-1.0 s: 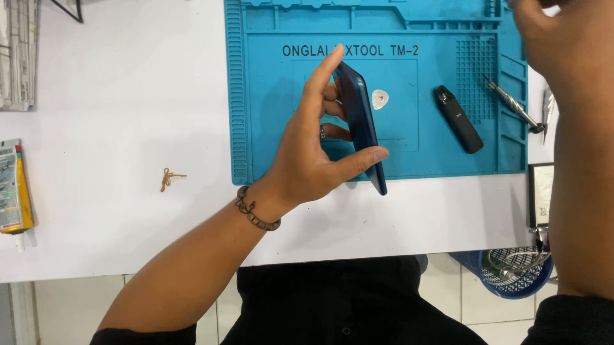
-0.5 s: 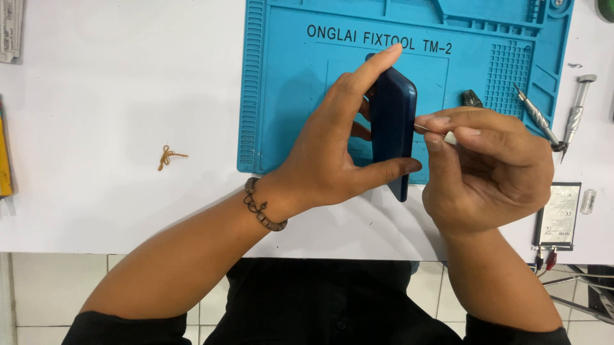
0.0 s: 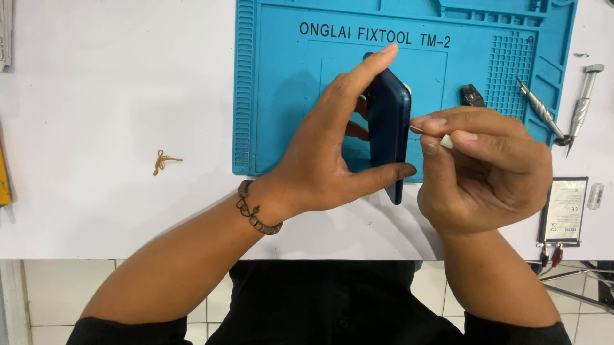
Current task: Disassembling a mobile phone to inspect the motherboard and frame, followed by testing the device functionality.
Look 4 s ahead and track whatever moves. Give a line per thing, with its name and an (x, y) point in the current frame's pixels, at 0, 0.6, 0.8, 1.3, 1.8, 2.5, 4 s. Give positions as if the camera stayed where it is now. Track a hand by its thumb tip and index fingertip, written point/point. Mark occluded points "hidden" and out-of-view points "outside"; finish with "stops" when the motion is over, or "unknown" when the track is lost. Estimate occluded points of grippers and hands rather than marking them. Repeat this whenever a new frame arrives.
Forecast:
dark blue smartphone: (389, 129) (389, 130) (364, 129) (355, 132) (346, 120) (351, 125) (336, 114)
ejector pin with white head: (433, 136) (415, 148) (492, 142) (412, 108) (394, 124) stops
left hand: (412, 173)/(390, 56) (406, 168)/(388, 51) (364, 133)/(363, 20) (314, 83)/(384, 36) (299, 70)/(375, 34) (309, 78)/(378, 43) (276, 88)/(365, 65)
right hand: (433, 127)/(457, 134) (427, 142)/(448, 157) (480, 127)/(509, 136) (422, 110)/(416, 102) (414, 162)/(419, 130) (413, 170)/(419, 113) (358, 229)/(329, 180)

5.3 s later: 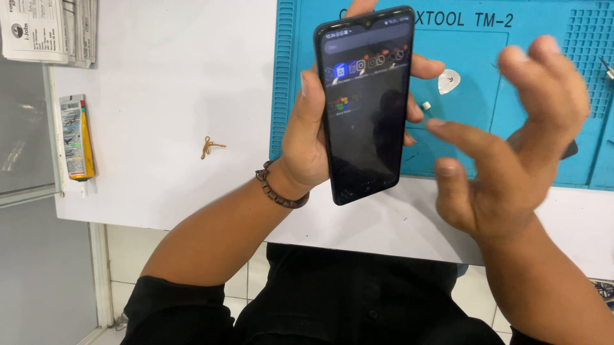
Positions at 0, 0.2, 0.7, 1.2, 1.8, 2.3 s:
dark blue smartphone: (366, 105) (392, 126) (392, 123) (405, 138) (378, 113) (377, 112)
left hand: (306, 78)/(373, 8) (348, 94)/(415, 17) (350, 90)/(418, 19) (375, 103)/(451, 49) (332, 67)/(403, 5) (323, 63)/(395, 9)
right hand: (445, 162)/(428, 125) (456, 154)/(465, 91) (415, 205)/(395, 150) (439, 158)/(470, 81) (440, 201)/(413, 161) (405, 205)/(385, 165)

